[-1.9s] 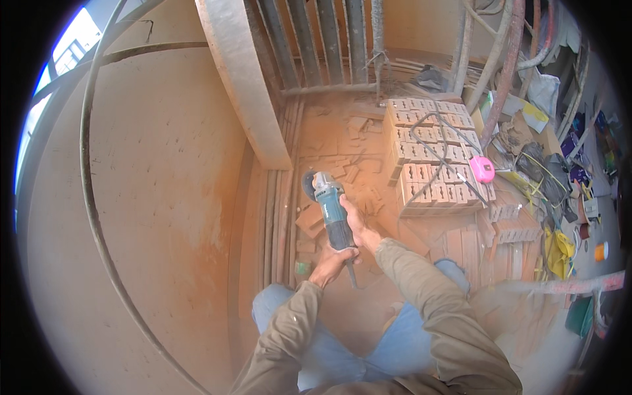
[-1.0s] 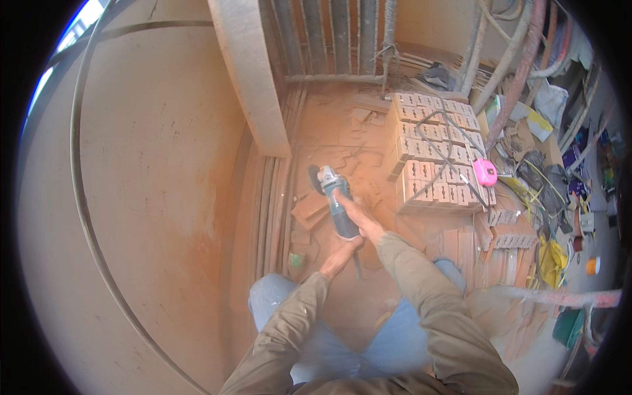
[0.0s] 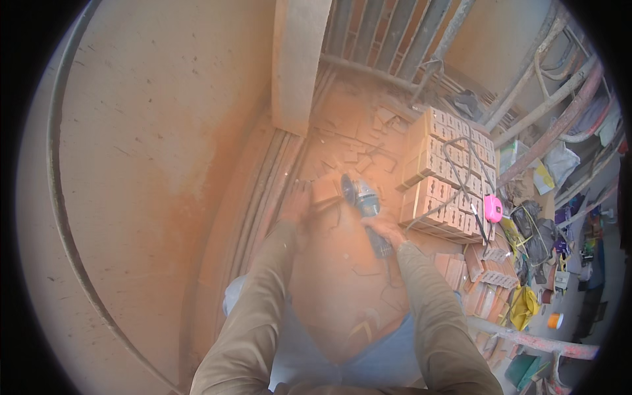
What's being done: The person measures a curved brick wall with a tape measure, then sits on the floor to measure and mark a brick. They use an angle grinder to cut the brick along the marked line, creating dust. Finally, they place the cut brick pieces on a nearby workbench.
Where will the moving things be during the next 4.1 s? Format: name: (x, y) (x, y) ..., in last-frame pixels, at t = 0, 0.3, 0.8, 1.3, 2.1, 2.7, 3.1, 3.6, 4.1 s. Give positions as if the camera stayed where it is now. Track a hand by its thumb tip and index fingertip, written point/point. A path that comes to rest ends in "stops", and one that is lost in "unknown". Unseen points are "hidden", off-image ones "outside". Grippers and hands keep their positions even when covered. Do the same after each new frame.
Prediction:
small cut brick piece: (324, 190) (330, 188) (330, 189) (331, 188) (332, 189) (330, 190) (285, 183) (279, 188) (279, 188)
left hand: (310, 199)/(311, 182) (313, 198)/(315, 187) (314, 195)/(315, 185) (315, 194)/(316, 184) (319, 200)/(318, 185) (318, 204)/(314, 186) (285, 199)/(273, 186) (312, 193)/(312, 181) (317, 198)/(317, 189)
right hand: (368, 223)/(373, 218) (369, 224)/(374, 222) (367, 224)/(372, 221) (365, 221)/(369, 217) (360, 208)/(367, 206) (366, 227)/(373, 225) (364, 222)/(369, 219) (365, 222)/(370, 220) (362, 212)/(369, 209)

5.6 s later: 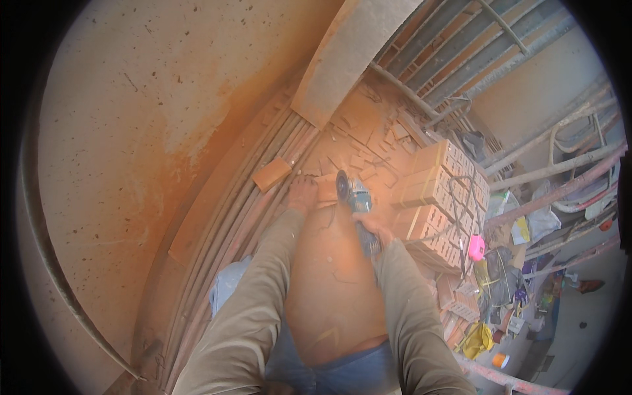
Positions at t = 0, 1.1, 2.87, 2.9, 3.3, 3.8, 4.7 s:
teal angle grinder: (361, 208) (362, 218) (374, 238) (374, 239) (374, 239) (363, 243) (370, 226)
left hand: (310, 190)/(309, 184) (309, 190)/(308, 184) (315, 187)/(315, 180) (313, 187)/(314, 180) (319, 190)/(320, 185) stops
right hand: (351, 218)/(354, 219) (354, 227)/(359, 224) (363, 243)/(366, 241) (363, 243)/(365, 241) (362, 244)/(365, 243) (355, 248)/(358, 246) (360, 230)/(364, 228)

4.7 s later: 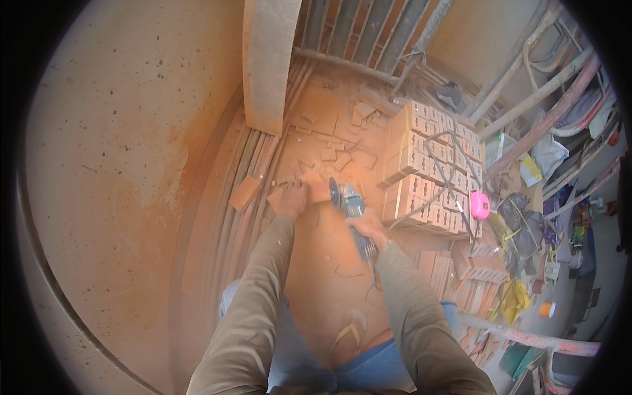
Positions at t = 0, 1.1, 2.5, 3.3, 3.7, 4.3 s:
teal angle grinder: (355, 214) (396, 157) (437, 149) stops
second small cut brick piece: (315, 188) (310, 189) (310, 189) (310, 189) (314, 189) (319, 232)
left hand: (299, 195)/(302, 187) (278, 202)/(275, 193) (287, 245)/(286, 228) (262, 218)/(256, 210) (254, 199)/(242, 200) (250, 197)/(241, 199)
right hand: (347, 222)/(352, 218) (389, 158)/(389, 155) (436, 151)/(438, 153) (418, 170)/(432, 148) (326, 199)/(327, 186) (324, 251)/(335, 231)

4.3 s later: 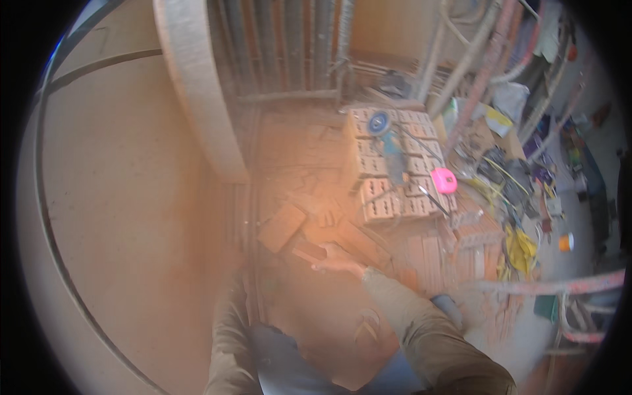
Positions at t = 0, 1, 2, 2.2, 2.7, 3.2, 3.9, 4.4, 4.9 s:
second small cut brick piece: (309, 252) outside hidden hidden hidden hidden hidden hidden hidden
left hand: (247, 237)/(241, 241) outside/(427, 380) unknown
right hand: (318, 266)/(325, 246) (442, 383)/(428, 364) unknown

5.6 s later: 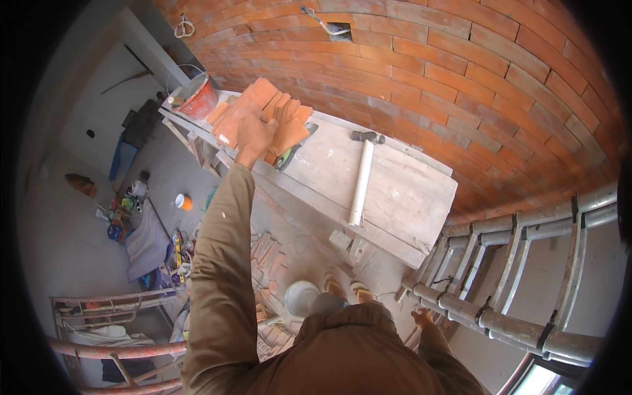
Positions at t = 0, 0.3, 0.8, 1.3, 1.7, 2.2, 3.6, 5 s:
flat orange brick tile: (270, 116) (247, 109) (311, 145) (313, 148) (309, 147) stops
white-handled hammer: (362, 177) (362, 177) (362, 177) (362, 177) (362, 177) (358, 159) (258, 142) (258, 142)
left hand: (273, 124)/(266, 128) (259, 111)/(252, 111) (320, 151)/(313, 145) (314, 164)/(300, 154) (327, 172)/(310, 155) (349, 182)/(336, 181) (314, 274)/(285, 253) (305, 305)/(296, 302)
right hand: (411, 313)/(419, 311) (409, 307)/(416, 303) (409, 309)/(417, 306) (409, 305)/(418, 303) (401, 308)/(407, 305) (395, 299)/(400, 295) (298, 259)/(285, 268) (354, 297)/(358, 294)

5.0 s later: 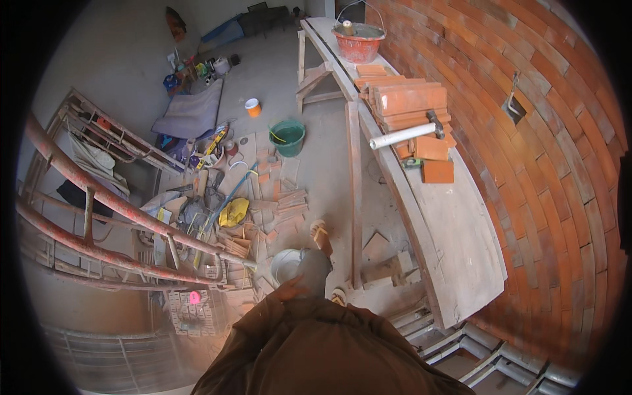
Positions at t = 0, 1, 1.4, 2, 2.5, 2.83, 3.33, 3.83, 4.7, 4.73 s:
left hand: (306, 282)/(297, 272) (277, 218)/(275, 218) (265, 186)/(263, 200) (257, 167)/(268, 177) (219, 101)/(222, 105) (202, 40)/(212, 40) (213, 20)/(217, 21) (224, 24)/(226, 25) (241, 78)/(239, 83) (239, 82)/(237, 86)
right hand: (351, 307)/(352, 306) (340, 214)/(342, 220) (317, 170)/(324, 176) (316, 158)/(324, 162) (295, 138)/(303, 141) (277, 138)/(283, 141) (275, 87)/(278, 90) (264, 68)/(269, 69) (270, 48)/(273, 52) (269, 48)/(272, 52)

